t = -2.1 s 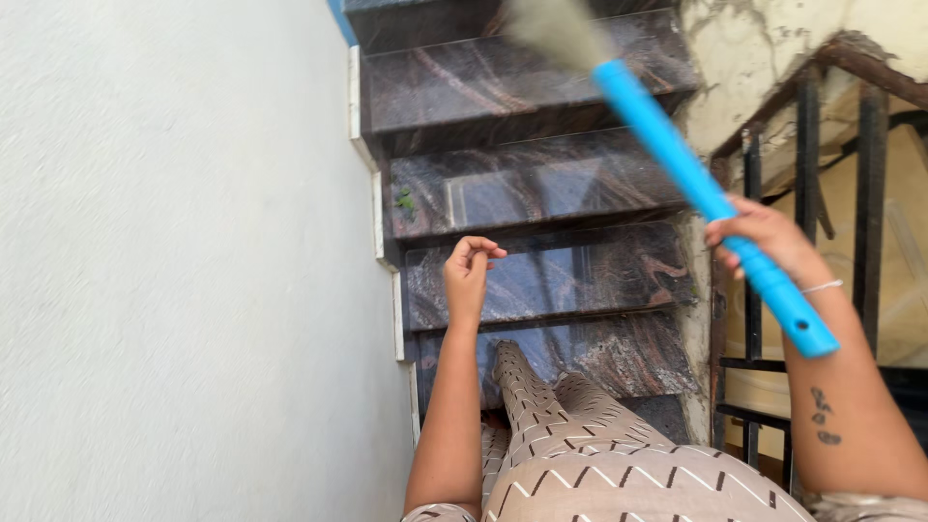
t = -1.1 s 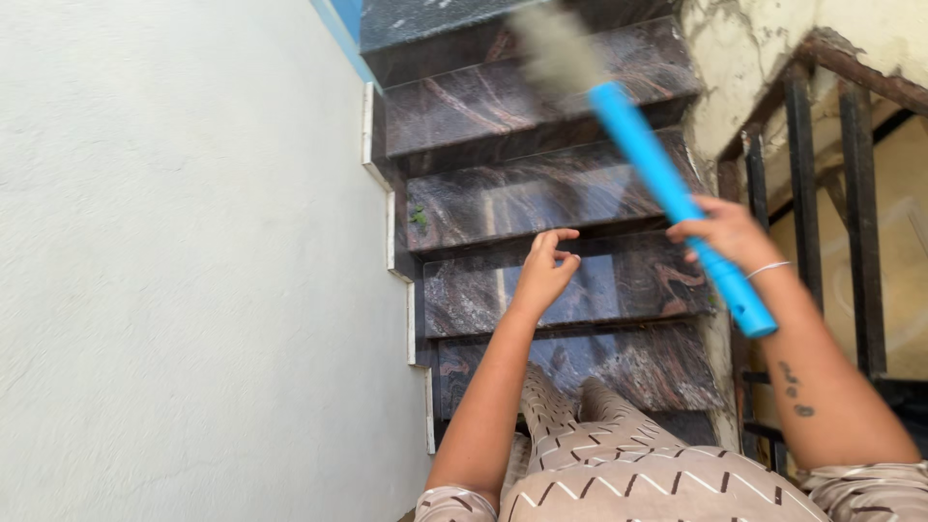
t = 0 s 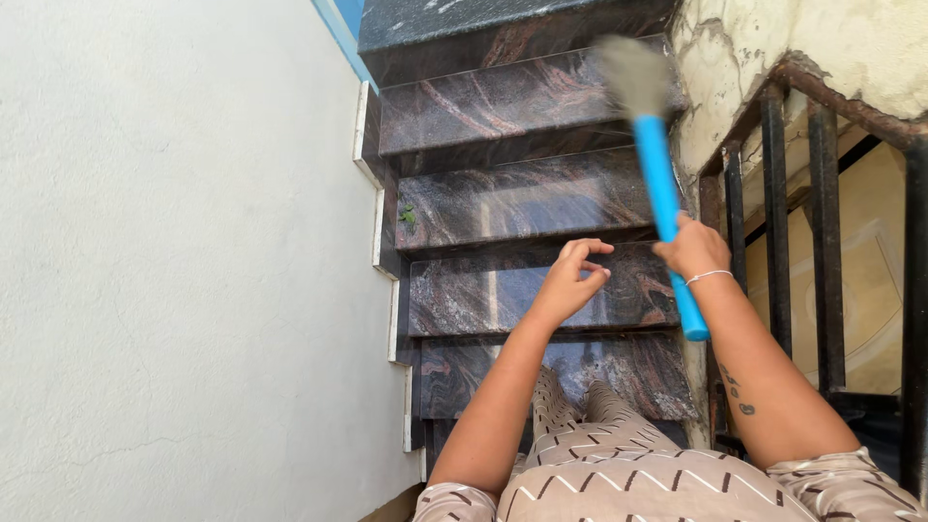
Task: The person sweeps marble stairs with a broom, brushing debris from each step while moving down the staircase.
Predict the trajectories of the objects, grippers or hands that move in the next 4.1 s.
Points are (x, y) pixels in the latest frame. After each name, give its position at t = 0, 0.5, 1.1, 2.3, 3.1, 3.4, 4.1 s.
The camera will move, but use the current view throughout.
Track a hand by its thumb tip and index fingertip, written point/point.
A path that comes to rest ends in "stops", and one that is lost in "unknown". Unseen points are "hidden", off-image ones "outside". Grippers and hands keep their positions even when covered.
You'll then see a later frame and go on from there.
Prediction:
grass broom with blue handle: (660, 177) (596, 187) (502, 177) (496, 188) (552, 180) (618, 181) (495, 201)
left hand: (607, 273)/(609, 249) (603, 265)/(606, 263) (478, 232)/(482, 230) (476, 258)/(489, 272) (561, 246)/(563, 259) (602, 250)/(609, 273) (550, 246)/(565, 263)
right hand: (659, 251)/(674, 231) (593, 236)/(599, 230) (480, 212)/(480, 229) (475, 247)/(486, 255) (549, 238)/(556, 255) (597, 240)/(598, 255) (531, 244)/(519, 249)

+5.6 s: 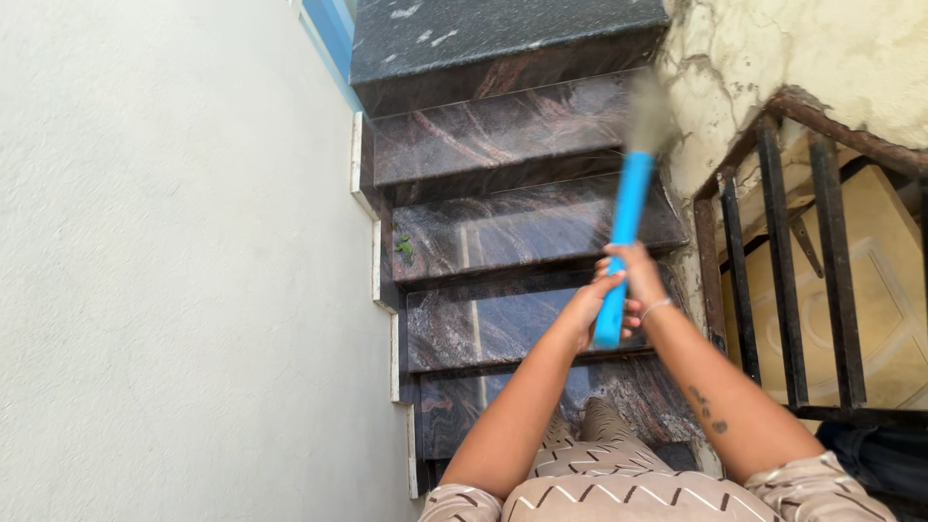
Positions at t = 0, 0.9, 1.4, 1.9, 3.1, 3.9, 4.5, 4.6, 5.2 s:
grass broom with blue handle: (631, 199) (560, 213) (574, 191) (507, 209) (422, 302) (635, 227) (670, 223) (650, 224) (408, 248)
left hand: (619, 273)/(628, 287) (472, 271)/(469, 267) (434, 284)/(434, 280) (444, 294)/(443, 288) (522, 374)/(501, 378) (617, 397)/(595, 377) (677, 338)/(653, 337) (653, 337)/(632, 336) (459, 345)/(444, 355)
right hand: (613, 248)/(615, 242) (605, 291)/(600, 252) (570, 251)/(580, 238) (557, 253)/(557, 252) (471, 322)/(457, 292) (598, 256)/(587, 247) (647, 259)/(642, 256) (631, 264)/(626, 258) (427, 282)/(424, 284)

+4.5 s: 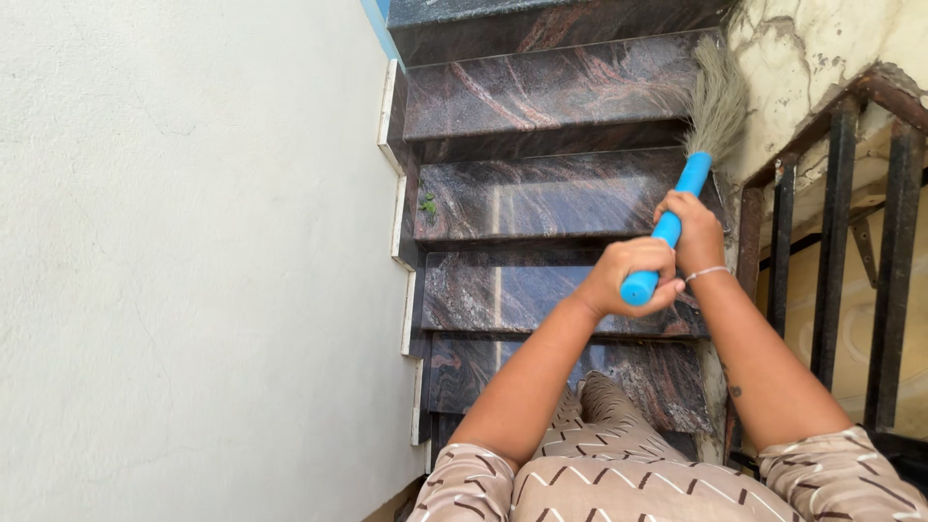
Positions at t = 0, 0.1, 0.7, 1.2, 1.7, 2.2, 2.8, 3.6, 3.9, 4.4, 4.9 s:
grass broom with blue handle: (692, 177) (671, 177) (424, 180) (538, 178) (562, 175) (463, 191) (641, 195) (627, 210) (657, 243) (646, 254) (580, 253)
left hand: (681, 288)/(657, 284) (657, 286)/(635, 282) (463, 272)/(448, 279) (496, 268)/(495, 271) (512, 265)/(504, 268) (467, 284)/(456, 291) (610, 298)/(598, 298) (555, 302)/(546, 308) (530, 289)/(531, 302) (567, 272)/(561, 292) (505, 271)/(501, 298)
right hand: (664, 220)/(659, 216) (647, 224)/(642, 217) (440, 222)/(436, 224) (526, 236)/(522, 224) (541, 225)/(540, 220) (447, 243)/(444, 240) (594, 242)/(591, 238) (555, 262)/(557, 251) (570, 280)/(567, 270) (586, 277)/(586, 267) (547, 276)/(543, 267)

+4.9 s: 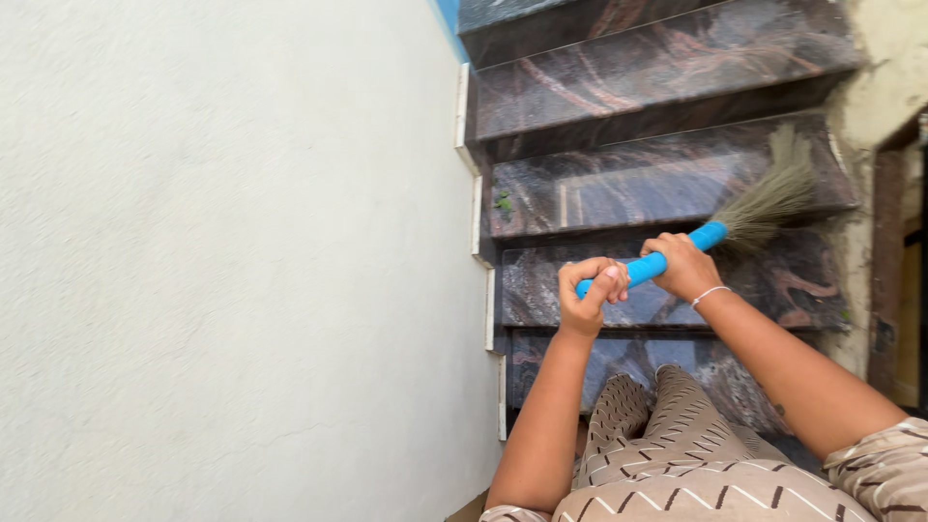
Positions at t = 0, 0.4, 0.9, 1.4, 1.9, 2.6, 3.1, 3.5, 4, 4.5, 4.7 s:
grass broom with blue handle: (696, 241) (580, 220) (749, 214) (639, 213) (804, 57) (791, 163) (815, 142) (637, 176) (558, 191) (598, 177) (566, 179)
left hand: (614, 267)/(610, 297) (547, 281)/(545, 301) (692, 264)/(685, 282) (801, 246)/(781, 239) (700, 220)/(704, 202) (757, 236)/(774, 244) (772, 221)/(780, 250) (638, 240)/(643, 253) (600, 244)/(623, 262) (592, 241)/(602, 262) (558, 245)/(574, 263)
right hand: (651, 267)/(646, 257) (567, 260)/(564, 247) (703, 248)/(704, 238) (643, 236)/(645, 232) (910, 118)/outside (793, 235)/(782, 216) (777, 208)/(779, 202) (636, 231)/(638, 220) (582, 236)/(586, 222) (590, 232)/(597, 220) (559, 235)/(572, 219)

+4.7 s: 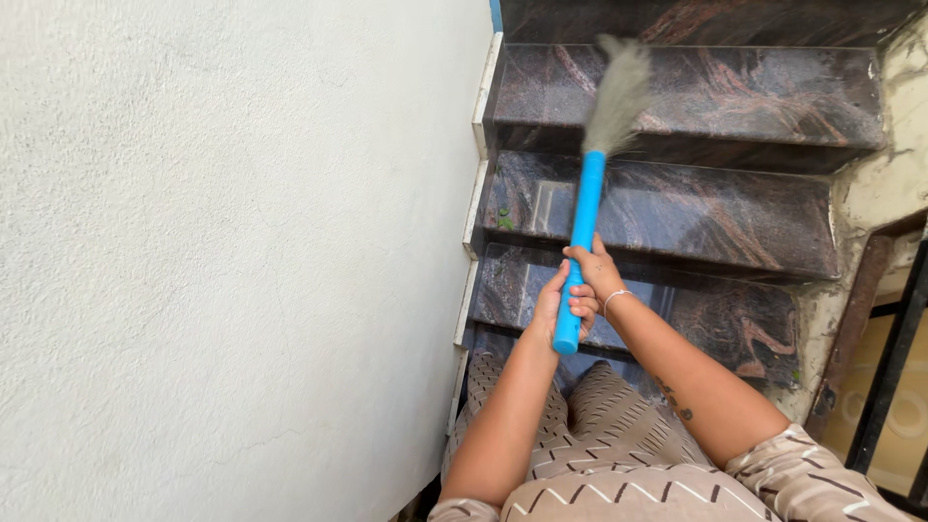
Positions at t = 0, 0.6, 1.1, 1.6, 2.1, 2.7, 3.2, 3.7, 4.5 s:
grass broom with blue handle: (589, 194) (645, 208) (800, 240) (681, 222) (752, 227) (643, 233) (613, 243) (664, 316) (698, 379)
left hand: (563, 260)/(576, 283) (646, 271)/(658, 300) (747, 300)/(745, 330) (675, 294)/(684, 317) (690, 302)/(694, 324) (633, 320)/(638, 337) (607, 330)/(618, 349) (642, 407)/(647, 436) (673, 451)/(678, 480)
right hand: (568, 251)/(582, 236) (644, 263)/(647, 244) (753, 290)/(754, 281) (678, 286)/(673, 265) (703, 290)/(708, 276) (630, 303)/(637, 278) (607, 315)/(613, 286) (644, 395)/(657, 365) (669, 429)/(686, 400)

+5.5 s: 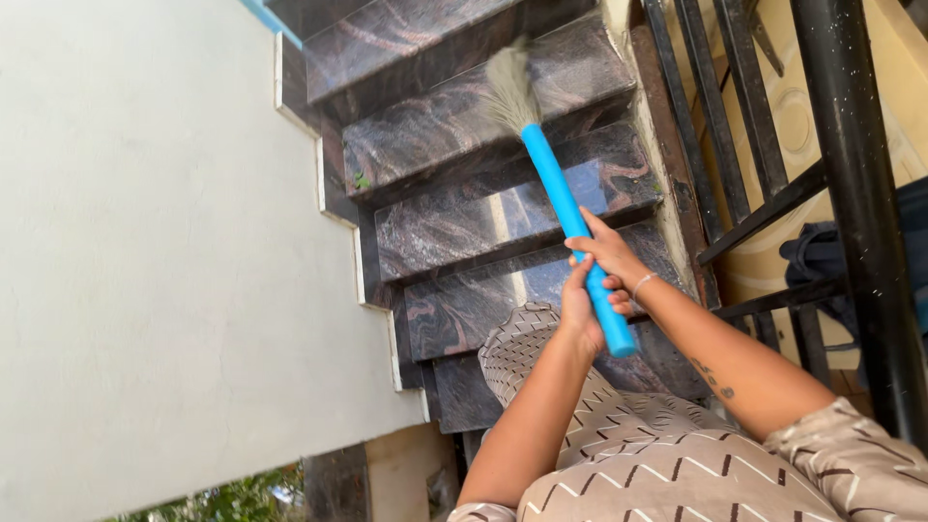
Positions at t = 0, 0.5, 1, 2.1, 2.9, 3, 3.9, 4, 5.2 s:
grass broom with blue handle: (551, 177) (578, 186) (602, 178) (564, 222) (480, 205) (479, 208) (516, 199) (482, 205) (644, 181)
left hand: (587, 255)/(604, 274) (598, 254)/(615, 274) (551, 267)/(556, 269) (508, 291)/(514, 283) (462, 324)/(470, 318) (457, 323)/(465, 318) (493, 319)/(485, 295) (530, 358)/(487, 298) (686, 343)/(652, 328)
right hand: (571, 243)/(582, 207) (585, 249)/(597, 213) (611, 227)/(605, 229) (580, 285)/(586, 246) (509, 250)/(503, 213) (515, 256)/(509, 213) (559, 255)/(544, 206) (518, 247)/(511, 205) (635, 213)/(652, 182)

